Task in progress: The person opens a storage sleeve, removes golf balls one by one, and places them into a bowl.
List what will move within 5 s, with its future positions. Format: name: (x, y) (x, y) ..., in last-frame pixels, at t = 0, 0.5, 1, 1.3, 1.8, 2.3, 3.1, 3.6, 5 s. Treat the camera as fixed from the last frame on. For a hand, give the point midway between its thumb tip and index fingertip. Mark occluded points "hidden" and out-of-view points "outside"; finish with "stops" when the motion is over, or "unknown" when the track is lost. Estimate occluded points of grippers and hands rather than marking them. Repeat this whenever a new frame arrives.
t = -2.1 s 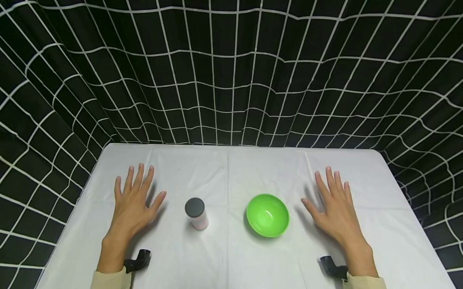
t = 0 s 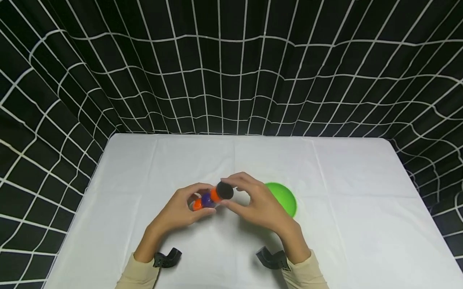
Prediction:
clear plastic storage tube: (208, 199) (208, 197) (206, 197) (207, 194) (206, 196) (206, 195) (192, 187) (194, 188) (199, 186)
black round tube cap: (225, 190) (229, 196) (227, 197) (229, 193) (228, 195) (228, 193) (226, 191) (220, 206) (223, 209)
orange golf ball: (215, 195) (218, 197) (216, 197) (218, 193) (217, 196) (217, 194) (203, 184) (205, 185) (212, 186)
blue golf ball: (207, 200) (204, 197) (202, 197) (203, 194) (202, 197) (202, 196) (188, 188) (190, 189) (194, 186)
orange golf ball: (198, 205) (192, 199) (189, 200) (191, 198) (189, 200) (189, 200) (175, 194) (177, 195) (181, 191)
left hand: (227, 194) (224, 195) (222, 194) (223, 190) (221, 193) (221, 192) (208, 185) (210, 185) (215, 183)
right hand: (232, 187) (237, 194) (235, 195) (237, 191) (236, 194) (236, 191) (236, 188) (229, 199) (237, 183)

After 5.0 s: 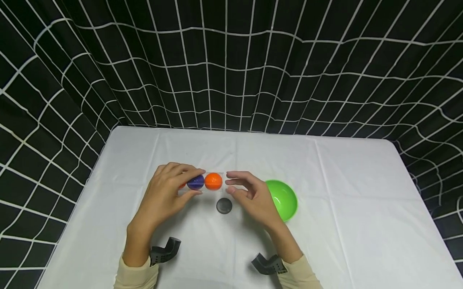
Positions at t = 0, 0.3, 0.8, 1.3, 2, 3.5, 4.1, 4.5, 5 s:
orange golf ball: (213, 181) (217, 182) (214, 181) (216, 182) (221, 182) (263, 181) (272, 189) (272, 191) (270, 194)
right hand: (238, 179) (238, 180) (237, 180) (237, 179) (237, 180) (269, 180) (276, 187) (276, 189) (274, 191)

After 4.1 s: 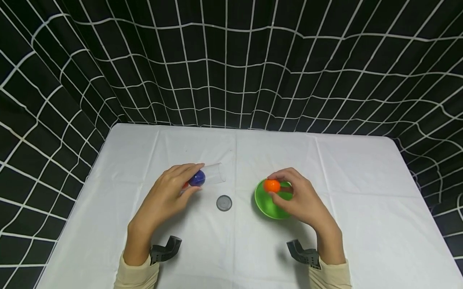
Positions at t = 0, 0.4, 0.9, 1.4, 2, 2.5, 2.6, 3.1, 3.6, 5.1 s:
orange golf ball: (272, 186) (271, 188) (270, 193) (267, 196) stops
blue golf ball: (198, 178) (197, 176) (198, 175) (201, 178) (203, 179) (204, 181) (204, 181) (204, 179) (211, 179) (243, 180)
orange golf ball: (186, 184) (185, 183) (185, 182) (187, 183) (189, 185) (188, 175) (188, 175) (188, 175) hidden (213, 178)
right hand: (277, 185) (276, 187) (274, 189) (277, 179) (264, 178) (250, 178) (247, 178) (244, 179) (245, 178) (253, 179)

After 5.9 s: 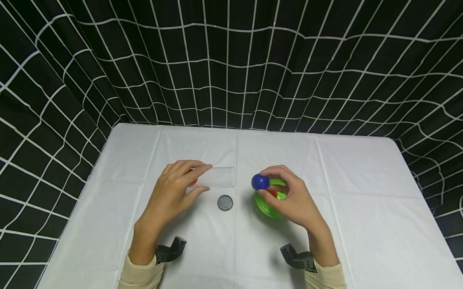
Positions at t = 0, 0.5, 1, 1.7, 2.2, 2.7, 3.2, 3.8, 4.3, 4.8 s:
blue golf ball: (260, 182) (271, 190) (274, 197) (281, 206) stops
orange golf ball: (194, 181) (193, 182) (193, 183) (194, 184) (194, 184) (194, 175) (199, 178) (234, 183) (241, 180) (256, 183)
right hand: (267, 182) (275, 188) (279, 194) (280, 186) (272, 177) (253, 178) (247, 179) (244, 179) (251, 178) (262, 181)

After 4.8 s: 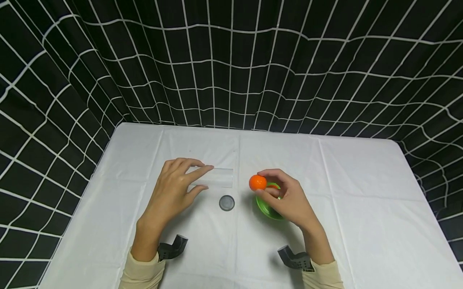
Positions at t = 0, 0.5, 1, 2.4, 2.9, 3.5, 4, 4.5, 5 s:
clear plastic storage tube: (209, 177) (210, 177) (212, 176) (206, 174) (203, 176) (196, 177) (194, 179) stops
orange golf ball: (258, 183) (264, 191) (267, 194) (267, 203) stops
left hand: (222, 174) (223, 174) (224, 174) (219, 174) (218, 174) (214, 175) (211, 177) (211, 182) (211, 182)
right hand: (264, 182) (270, 189) (271, 192) (279, 176) (288, 175) stops

